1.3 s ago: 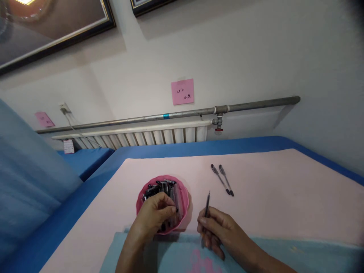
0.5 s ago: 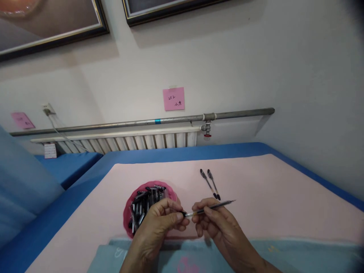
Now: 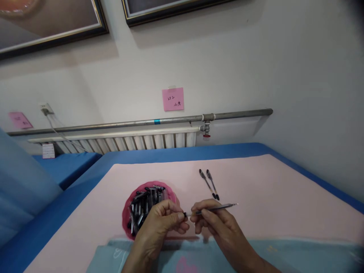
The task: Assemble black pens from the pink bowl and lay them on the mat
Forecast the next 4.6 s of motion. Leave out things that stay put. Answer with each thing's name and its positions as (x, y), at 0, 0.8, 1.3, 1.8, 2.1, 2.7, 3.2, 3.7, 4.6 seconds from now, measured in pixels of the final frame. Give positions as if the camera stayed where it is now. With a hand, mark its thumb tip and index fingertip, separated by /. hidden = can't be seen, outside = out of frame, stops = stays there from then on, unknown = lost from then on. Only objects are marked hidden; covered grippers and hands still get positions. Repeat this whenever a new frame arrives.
black pen with clear barrel: (212, 209) (208, 204) (209, 204) (208, 206) (207, 205) (208, 204) (207, 205) (206, 203) (197, 222)
small black pen end plug: (185, 215) (187, 211) (190, 213) (187, 216) (188, 213) (190, 212) (190, 213) (191, 224) (194, 245)
left hand: (186, 213)/(181, 213) (186, 203)/(189, 216) (192, 210)/(188, 219) (188, 203)/(190, 220) (190, 205)/(191, 214) (189, 206)/(194, 226) (189, 204)/(194, 224) (195, 211)/(195, 228) (148, 192)/(150, 195)
right hand: (203, 208)/(197, 209) (204, 200)/(203, 203) (204, 198)/(204, 208) (202, 200)/(201, 208) (204, 198)/(202, 205) (204, 198)/(203, 205) (203, 198)/(203, 204) (201, 198)/(203, 203) (191, 208)/(195, 224)

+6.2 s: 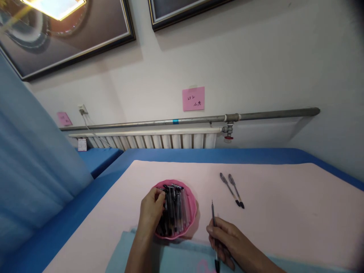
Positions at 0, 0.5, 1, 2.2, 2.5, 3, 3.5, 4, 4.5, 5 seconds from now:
black pen with clear barrel: (215, 236) (214, 237) (214, 240) (214, 238) (214, 239) (214, 239) (214, 239) (214, 240) (209, 245) (209, 246)
small black pen end plug: (217, 266) (217, 266) (218, 271) (217, 269) (217, 269) (217, 271) (217, 270) (217, 271) outside outside
black pen grip sleeve: hidden hidden hidden hidden hidden hidden hidden hidden (186, 197) (197, 208)
left hand: (164, 192)/(164, 197) (164, 193)/(166, 198) (167, 194)/(168, 200) (159, 193)/(162, 197) (155, 191)/(157, 193) (153, 192)/(156, 189) (149, 197)/(153, 196) (154, 197)/(155, 198) (186, 196)/(185, 192) (200, 208)/(197, 206)
right hand: (206, 224)/(212, 237) (206, 224)/(211, 238) (205, 230)/(211, 238) (206, 226)/(211, 238) (205, 227)/(211, 239) (205, 227)/(211, 239) (205, 227)/(211, 239) (205, 228)/(210, 240) (202, 241)/(209, 252) (203, 241)/(212, 252)

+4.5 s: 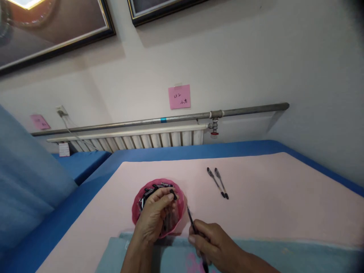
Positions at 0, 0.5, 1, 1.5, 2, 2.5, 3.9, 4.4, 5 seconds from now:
black pen with clear barrel: (197, 238) (197, 239) (199, 241) (200, 242) (201, 233) (201, 229) (199, 231) (199, 231) (197, 235)
small black pen end plug: (205, 267) (208, 269) (210, 272) (208, 272) (206, 263) (205, 256) (204, 260) (204, 260) (205, 263)
black pen grip sleeve: (173, 195) (185, 204) (190, 211) (194, 215) (197, 212) (198, 206) (195, 208) (195, 208) (191, 213)
left hand: (173, 193)/(173, 189) (187, 204)/(185, 202) (194, 210)/(189, 212) (199, 217)/(192, 220) (198, 218)/(197, 223) (160, 189)/(166, 185) (166, 189)/(166, 188) (164, 188)/(166, 188) (181, 189)/(177, 190)
right hand: (190, 235)/(197, 244) (191, 235)/(199, 245) (190, 232)/(198, 242) (192, 232)/(199, 242) (191, 227)/(195, 238) (191, 216)/(200, 230) (190, 222)/(197, 232) (190, 222)/(197, 231) (189, 228)/(195, 238)

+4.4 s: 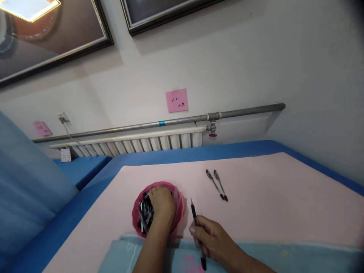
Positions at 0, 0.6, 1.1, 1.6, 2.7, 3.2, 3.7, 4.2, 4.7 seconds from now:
silver pen tip cone: hidden (178, 193) (186, 200) (190, 202) stops
left hand: (164, 191)/(165, 191) (179, 192)/(176, 194) (185, 197)/(181, 199) (190, 201)/(189, 197) (191, 200)/(192, 204) (190, 199)/(192, 202) (192, 201)/(190, 205) (193, 202)/(188, 209) (181, 194)/(184, 196)

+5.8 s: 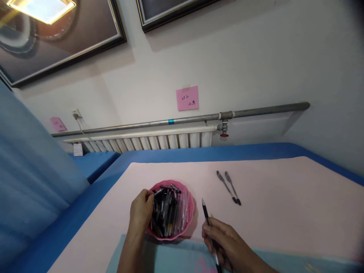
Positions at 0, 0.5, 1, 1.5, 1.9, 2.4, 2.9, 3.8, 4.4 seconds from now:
black pen with clear barrel: (212, 236) (211, 237) (211, 237) (210, 238) (209, 240) (203, 233) (210, 233) (240, 187) (236, 187)
small black pen end plug: (219, 269) (219, 270) (219, 270) (219, 270) (217, 271) (220, 271) (223, 272) (241, 200) (243, 200)
black pen grip sleeve: (205, 212) (205, 212) (204, 212) (203, 213) (202, 215) (195, 219) hidden hidden hidden
clear and black pen cap: hidden hidden hidden hidden (162, 185) (188, 193) (198, 200) (239, 177) (230, 177)
left hand: (152, 194)/(155, 197) (152, 193)/(154, 193) (161, 191)/(161, 189) (161, 191)/(161, 190) (165, 187)/(165, 185) (189, 191)/(187, 193) (203, 201)/(199, 204) (176, 188)/(175, 190) (156, 187)/(155, 187)
right hand: (202, 222)/(205, 238) (202, 224)/(206, 240) (202, 224)/(206, 240) (201, 225)/(206, 240) (200, 229)/(206, 242) (197, 235)/(204, 247) (200, 228)/(207, 240) (242, 189)/(238, 184) (243, 190)/(236, 187)

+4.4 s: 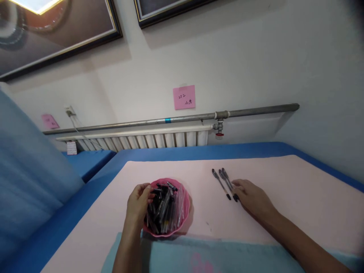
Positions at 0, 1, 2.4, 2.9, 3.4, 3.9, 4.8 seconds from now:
clear empty pen barrel: hidden (194, 209) (203, 223) (202, 222) (201, 227) (200, 239) (198, 236)
thin black ink refill: hidden hidden hidden hidden (165, 192) (175, 193) (177, 193)
left hand: (153, 185)/(152, 186) (193, 210)/(193, 216) (170, 211)/(169, 215) (172, 213)/(169, 213) (170, 194)/(166, 202) (182, 193)/(176, 199) (184, 193)/(177, 199)
right hand: (237, 187)/(231, 185) (200, 213)/(195, 218) (202, 211)/(204, 221) (202, 212)/(203, 223) (199, 225)/(201, 227) (197, 234)/(199, 235) (198, 236)/(200, 238)

